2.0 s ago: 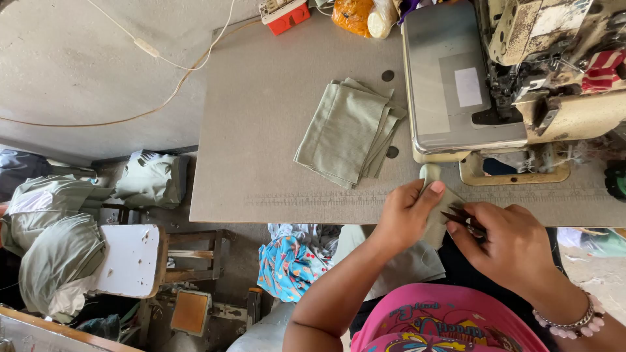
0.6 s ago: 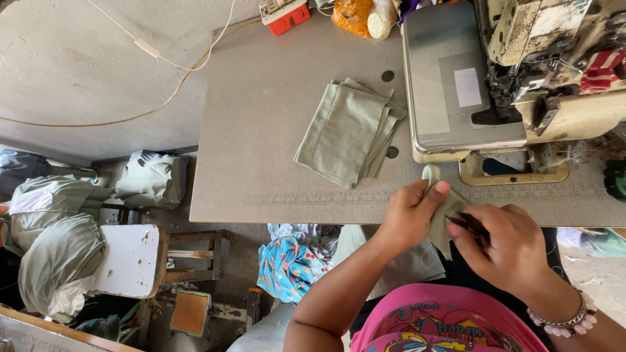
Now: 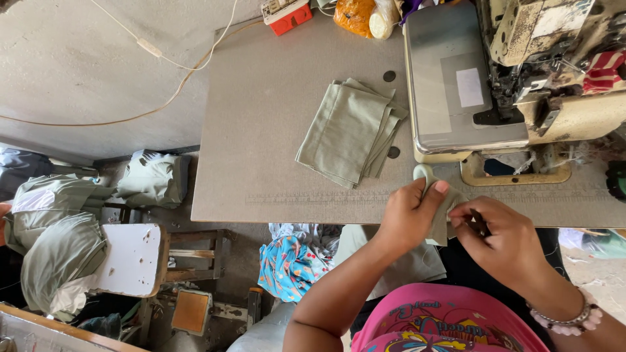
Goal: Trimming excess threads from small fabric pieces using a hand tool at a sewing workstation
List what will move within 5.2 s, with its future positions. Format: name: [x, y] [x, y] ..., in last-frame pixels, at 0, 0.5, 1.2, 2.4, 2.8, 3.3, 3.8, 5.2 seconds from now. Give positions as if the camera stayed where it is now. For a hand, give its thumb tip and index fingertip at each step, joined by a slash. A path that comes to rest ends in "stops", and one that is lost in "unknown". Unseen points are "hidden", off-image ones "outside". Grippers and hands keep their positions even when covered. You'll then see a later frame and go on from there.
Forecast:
black thread snips: [477, 223] [482, 249] [510, 225] [446, 259] [452, 264] [453, 267] [456, 217] [436, 193]
small pale green fabric piece: [439, 207] [448, 220] [465, 230] [366, 242] [386, 262] stops
small pale green fabric piece: [343, 133] [343, 133] [343, 133] [343, 133] [343, 133] [345, 132] [379, 151] [401, 181]
left hand: [443, 184]/[419, 207] [462, 198]/[447, 223] [456, 252]/[460, 236] [325, 251]/[333, 249] [359, 273]/[367, 269] [316, 118]/[313, 121] [365, 152]/[358, 148] [405, 166]/[402, 165]
right hand: [458, 220]/[454, 218] [453, 245]/[454, 252] [476, 237]/[464, 207] [434, 258]/[430, 250] [442, 270]/[442, 255] [440, 274]/[434, 256] [442, 225]/[441, 203] [425, 201]/[435, 183]

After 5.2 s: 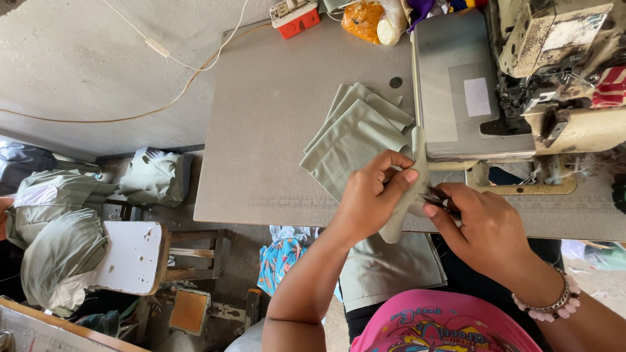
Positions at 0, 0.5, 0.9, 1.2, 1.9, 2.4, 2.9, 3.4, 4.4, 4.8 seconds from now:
black thread snips: [442, 200] [498, 201] [487, 210] [472, 205] [471, 207] [494, 229] [469, 209] stops
small pale green fabric piece: [408, 188] [429, 212] [431, 214] [431, 217] [430, 219] [432, 219] [427, 220] [428, 220] [434, 219] [436, 219]
left hand: [413, 173]/[409, 173] [423, 202]/[429, 200] [436, 198]/[426, 207] [430, 191]/[430, 201] [433, 195]/[430, 208] [442, 197]/[434, 204] [437, 193]/[423, 207] [437, 193]/[423, 209] [443, 193]/[434, 202] [443, 193]/[435, 205]
right hand: [431, 209]/[442, 191] [459, 207]/[469, 171] [449, 213]/[457, 177] [461, 211]/[470, 196] [460, 213]/[470, 199] [472, 233]/[487, 221] [458, 213]/[469, 202] [459, 214]/[468, 201] [461, 215]/[471, 205] [464, 215]/[474, 205]

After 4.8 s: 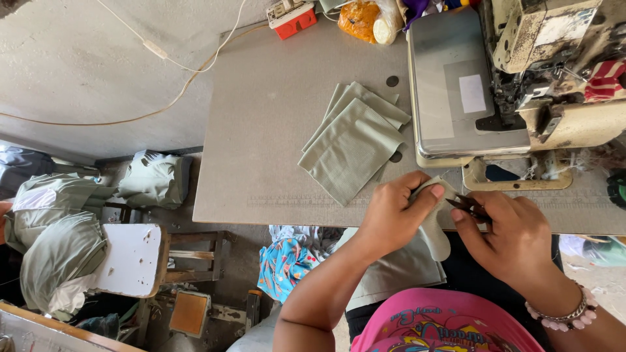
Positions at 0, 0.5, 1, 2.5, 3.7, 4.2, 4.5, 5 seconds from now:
black thread snips: [469, 206] [472, 210] [467, 206] [473, 205] [473, 212] [491, 234] [470, 211] [485, 232]
left hand: [439, 189]/[432, 200] [440, 185]/[421, 201] [440, 186]/[423, 201] [443, 191]/[427, 208] [444, 187]/[417, 206] [445, 189]/[434, 207] [443, 185]/[416, 205] [447, 188]/[425, 208]
right hand: [461, 211]/[470, 201] [458, 211]/[469, 207] [459, 207]/[468, 200] [463, 208]/[471, 196] [459, 212]/[467, 207] [463, 230]/[480, 220] [460, 210]/[468, 203] [460, 225]/[476, 220]

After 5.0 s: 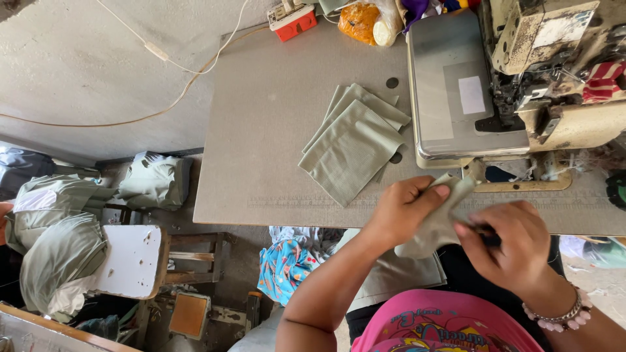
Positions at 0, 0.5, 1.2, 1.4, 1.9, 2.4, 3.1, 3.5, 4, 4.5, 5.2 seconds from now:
black thread snips: [485, 233] [488, 217] [478, 246] [502, 236] [546, 207] [579, 187] [507, 197] [478, 215] [481, 218] [476, 220] [470, 219]
small pale green fabric piece: [437, 217] [449, 211] [435, 241] [440, 247] [468, 211] [433, 216] [444, 213] stops
left hand: [446, 189]/[425, 209] [447, 192]/[433, 203] [453, 202]/[435, 221] [462, 211]/[444, 228] [449, 225]/[448, 225] [415, 225]/[417, 225] [430, 201]/[414, 220] [438, 203]/[429, 217] [438, 201]/[423, 219] [443, 204]/[430, 220] [440, 201]/[423, 219]
right hand: [460, 226]/[476, 221] [463, 215]/[457, 214] [465, 240]/[471, 250] [480, 227]/[486, 243] [512, 219]/[510, 224] [531, 181]/[525, 178] [476, 210]/[490, 173] [468, 219]/[478, 209] [468, 221]/[478, 211] [463, 223]/[471, 213] [459, 221]/[468, 211]

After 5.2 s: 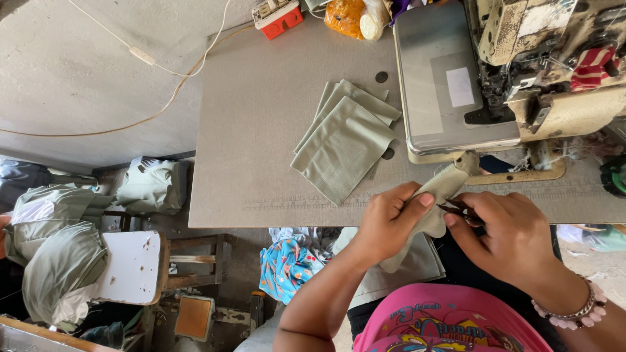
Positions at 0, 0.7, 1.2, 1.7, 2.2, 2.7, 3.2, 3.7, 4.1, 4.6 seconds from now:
black thread snips: [462, 212] [460, 212] [493, 233] [467, 220] [474, 232] [480, 218] [470, 217] [463, 214] [508, 221] [471, 236]
small pale green fabric piece: [431, 207] [428, 208] [434, 206] [445, 191] [433, 236] [428, 232] [430, 196] [429, 203] [440, 202] [440, 211]
left hand: [430, 196]/[415, 215] [427, 193]/[408, 213] [429, 191]/[412, 211] [434, 201]/[426, 206] [447, 214]/[437, 228] [409, 186]/[416, 205] [422, 192]/[405, 211] [426, 194]/[405, 213] [433, 196]/[419, 215] [436, 200]/[422, 215]
right hand: [452, 215]/[460, 204] [450, 213]/[459, 208] [465, 237]/[479, 218] [452, 223]/[447, 221] [469, 236]/[463, 238] [447, 227]/[436, 190] [454, 218]/[464, 204] [449, 215]/[460, 203] [476, 224]/[486, 206] [450, 239]/[453, 246]

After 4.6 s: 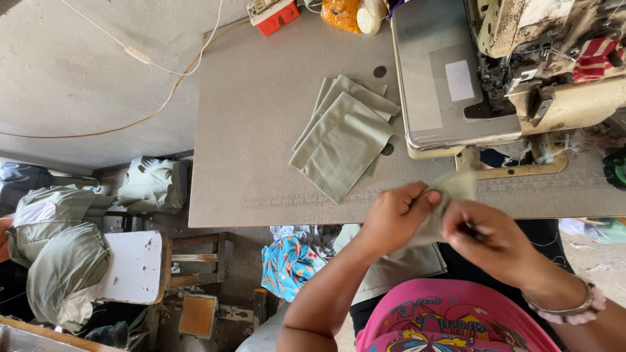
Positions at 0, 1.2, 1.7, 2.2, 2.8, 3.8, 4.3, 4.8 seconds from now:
black thread snips: [471, 232] [467, 216] [464, 219] [471, 229] [458, 220] [459, 220] [462, 222] [458, 220]
left hand: [436, 196]/[422, 212] [433, 194]/[406, 210] stops
right hand: [450, 235]/[453, 242] [457, 221]/[467, 207] [455, 222]/[466, 212] [457, 238]/[470, 221] [449, 223]/[461, 215] stops

